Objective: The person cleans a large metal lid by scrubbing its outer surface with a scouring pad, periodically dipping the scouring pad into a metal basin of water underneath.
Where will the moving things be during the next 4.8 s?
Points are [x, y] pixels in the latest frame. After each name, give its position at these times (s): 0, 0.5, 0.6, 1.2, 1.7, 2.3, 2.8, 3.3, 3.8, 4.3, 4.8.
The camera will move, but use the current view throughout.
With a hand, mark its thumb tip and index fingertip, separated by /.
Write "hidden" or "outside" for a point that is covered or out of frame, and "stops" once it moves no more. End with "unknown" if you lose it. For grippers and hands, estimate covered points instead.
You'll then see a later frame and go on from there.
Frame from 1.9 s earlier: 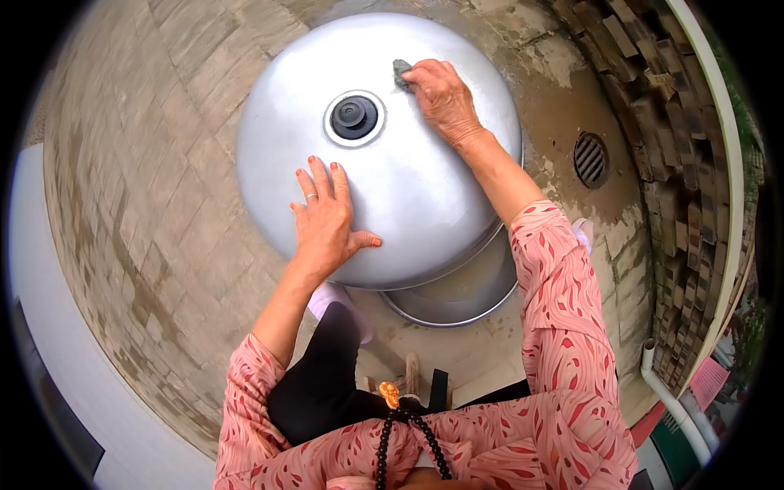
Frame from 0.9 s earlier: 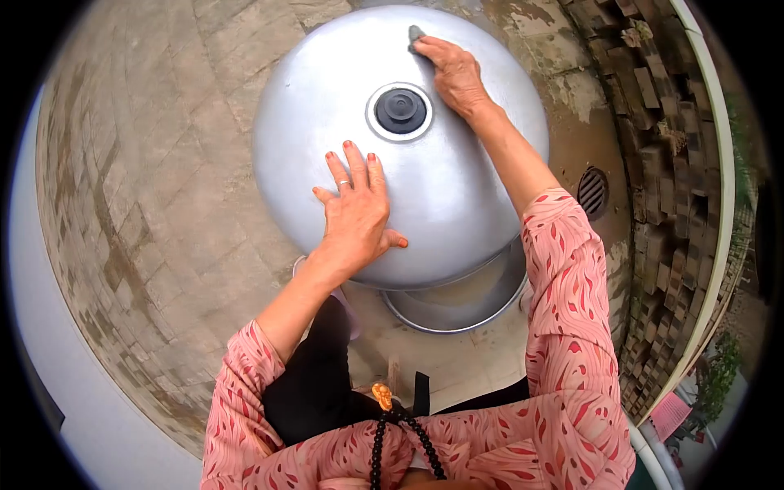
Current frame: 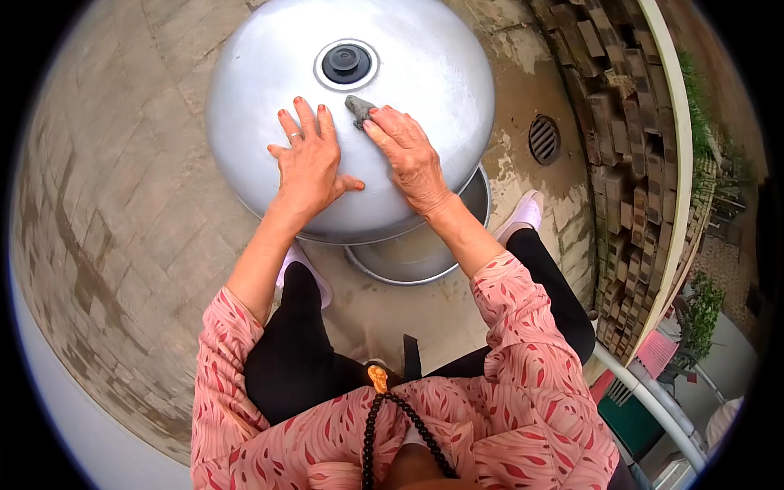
large domed metal lid with black knob: [350, 105] [351, 112] [351, 110] [350, 114] [353, 114] [357, 114] [362, 115] [361, 117] [365, 119] [372, 116] [382, 117]
gray scouring pad: [360, 110] [461, 106] [473, 107] [451, 126] [473, 129] [464, 128] [479, 120] [479, 121] [482, 131] [489, 110] [494, 115]
right hand: [403, 137]/[382, 116] [425, 157]/[416, 133] [460, 152]/[453, 125] [472, 133]/[464, 113] [479, 149]/[487, 119] [469, 135]/[471, 122] [478, 133]/[480, 120] [475, 134]/[477, 120] [474, 146]/[478, 134] [486, 125]/[490, 113] [487, 130]/[494, 120]

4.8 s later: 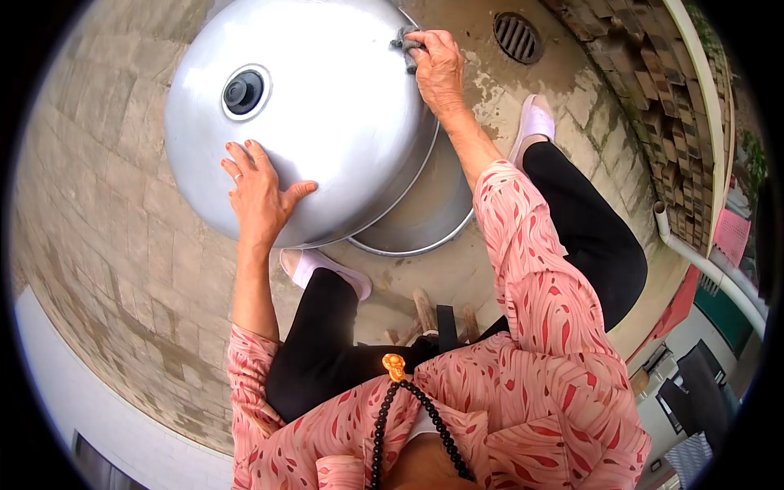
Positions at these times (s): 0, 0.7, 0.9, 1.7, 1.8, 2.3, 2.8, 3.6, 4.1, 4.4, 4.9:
large domed metal lid with black knob: [300, 115] [305, 115] [298, 113] [293, 117] [292, 116] [289, 115] [288, 115] [292, 127] [318, 137] [364, 193] [327, 136]
gray scouring pad: [407, 45] [376, 148] [399, 26] [344, 130] [387, 40] [384, 21] [351, 25] [403, 78] [428, 202] [444, 204] [447, 217]
left hand: [314, 186]/[247, 144] [312, 186]/[247, 144] [311, 186]/[247, 144] [310, 188]/[248, 146] [310, 190]/[247, 147] [311, 188]/[246, 146] [310, 187]/[246, 145] [312, 185]/[250, 146] [286, 236]/[249, 208] [369, 315]/[337, 277] [400, 197]/[399, 142]
right hand: [412, 63]/[408, 50] [392, 142]/[381, 135] [405, 36]/[398, 25] [366, 117]/[354, 112] [387, 54]/[378, 47] [383, 24]/[376, 20] [365, 30]/[358, 27] [405, 94]/[398, 82] [429, 196]/[427, 184] [453, 203]/[451, 189] [451, 212]/[449, 202]

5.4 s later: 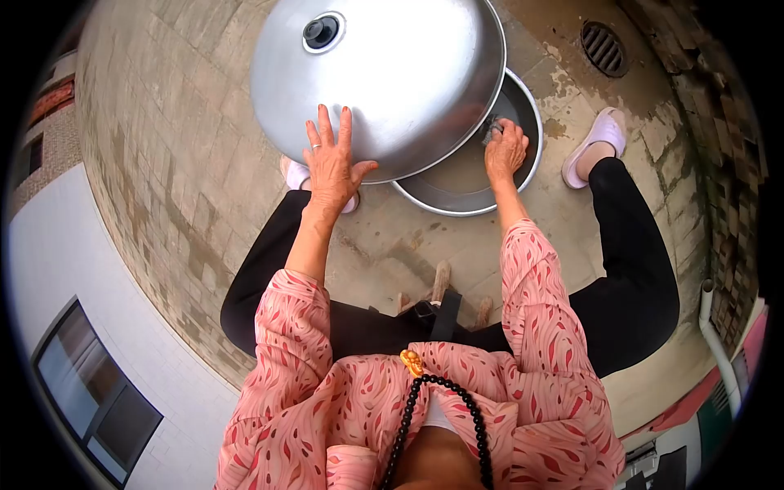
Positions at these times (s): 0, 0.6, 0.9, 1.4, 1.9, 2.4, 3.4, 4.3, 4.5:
large domed metal lid with black knob: [375, 70] [366, 59] [364, 56] [361, 51] [365, 48] [367, 48] [347, 52] [336, 57] [335, 58]
gray scouring pad: [492, 129] [418, 63] [443, 10] [411, 23] [405, 41] [407, 26] [360, 33] [333, 7] [320, 64]
left hand: [373, 165]/[348, 109] [405, 135]/[363, 81] unknown
right hand: [488, 137]/[495, 125] [435, 73]/[435, 58] [453, 25]/[444, 14] [428, 33]/[413, 21] [427, 39]/[410, 30] [431, 25]/[415, 15] [384, 35]/[364, 27] [350, 13]/[333, 5] [338, 61]/[319, 57]

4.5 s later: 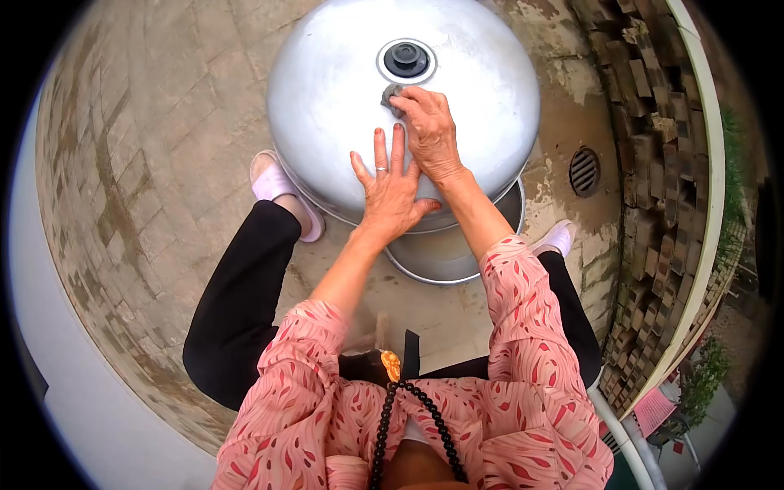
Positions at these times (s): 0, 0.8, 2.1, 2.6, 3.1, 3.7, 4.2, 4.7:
large domed metal lid with black knob: [403, 98] [388, 98] [441, 130] [469, 135] stops
gray scouring pad: [394, 99] [399, 88] [513, 208] [509, 203] [520, 180] [515, 183] [498, 200] [515, 191]
left hand: [434, 207]/[421, 142] [437, 206]/[422, 143] [431, 203]/[429, 137] [435, 199]/[463, 127] stops
right hand: [413, 107]/[400, 93] [412, 102]/[401, 86] [509, 212]/[516, 204] [503, 209]/[514, 202] [513, 187]/[523, 184] [511, 191]/[519, 187] [491, 202]/[501, 204] [507, 189]/[515, 187]

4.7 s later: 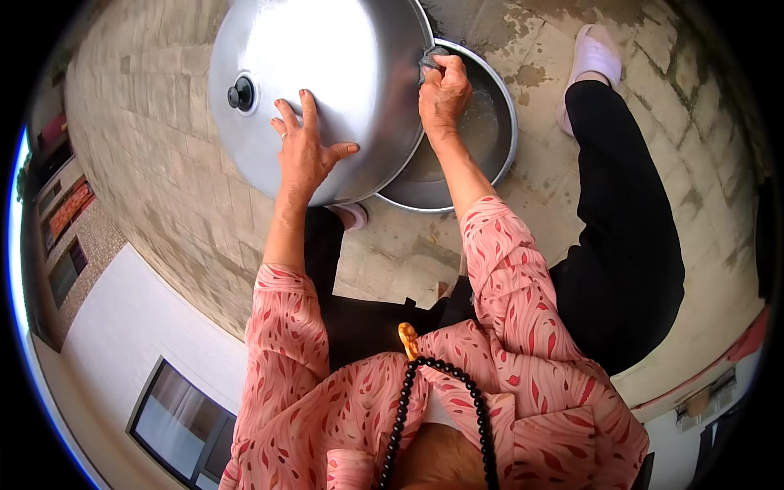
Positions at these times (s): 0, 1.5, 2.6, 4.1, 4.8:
large domed metal lid with black knob: [318, 85] [307, 99] [317, 89] [322, 87] [321, 84]
gray scouring pad: [432, 62] [431, 103] [436, 121] [401, 110] [425, 75]
left hand: [353, 152]/[303, 92] [347, 161]/[292, 119] [303, 149]/[254, 121] [347, 162]/[322, 103] [347, 165]/[321, 104]
right hand: [423, 70]/[426, 62] [426, 102]/[436, 94] [434, 121]/[441, 114] [406, 112]/[409, 104] [421, 81]/[421, 72]

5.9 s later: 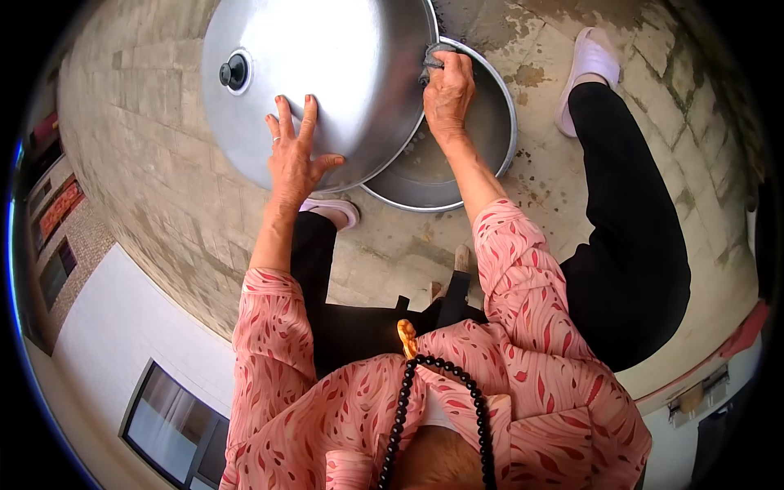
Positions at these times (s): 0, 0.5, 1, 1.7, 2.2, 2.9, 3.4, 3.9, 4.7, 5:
large domed metal lid with black knob: [316, 71] [313, 76] [313, 76] [312, 78] [311, 84] [308, 111] [307, 107] [311, 102] stops
gray scouring pad: [436, 59] [441, 81] [411, 33] [427, 36] [448, 118] [430, 138] [452, 129] [417, 82] [436, 85] [431, 86]
left hand: [338, 160]/[313, 98] [339, 161]/[312, 100] [338, 163]/[313, 100] [337, 164]/[310, 101] [336, 162]/[308, 102] [341, 167]/[297, 121] [344, 173]/[302, 115] [341, 175]/[301, 119] stops
right hand: [437, 64]/[437, 52] [431, 86]/[439, 74] [412, 42]/[410, 32] [422, 48]/[419, 36] [450, 111]/[453, 101] [426, 130]/[431, 119] [452, 118]/[459, 108] [413, 87]/[420, 79] stops

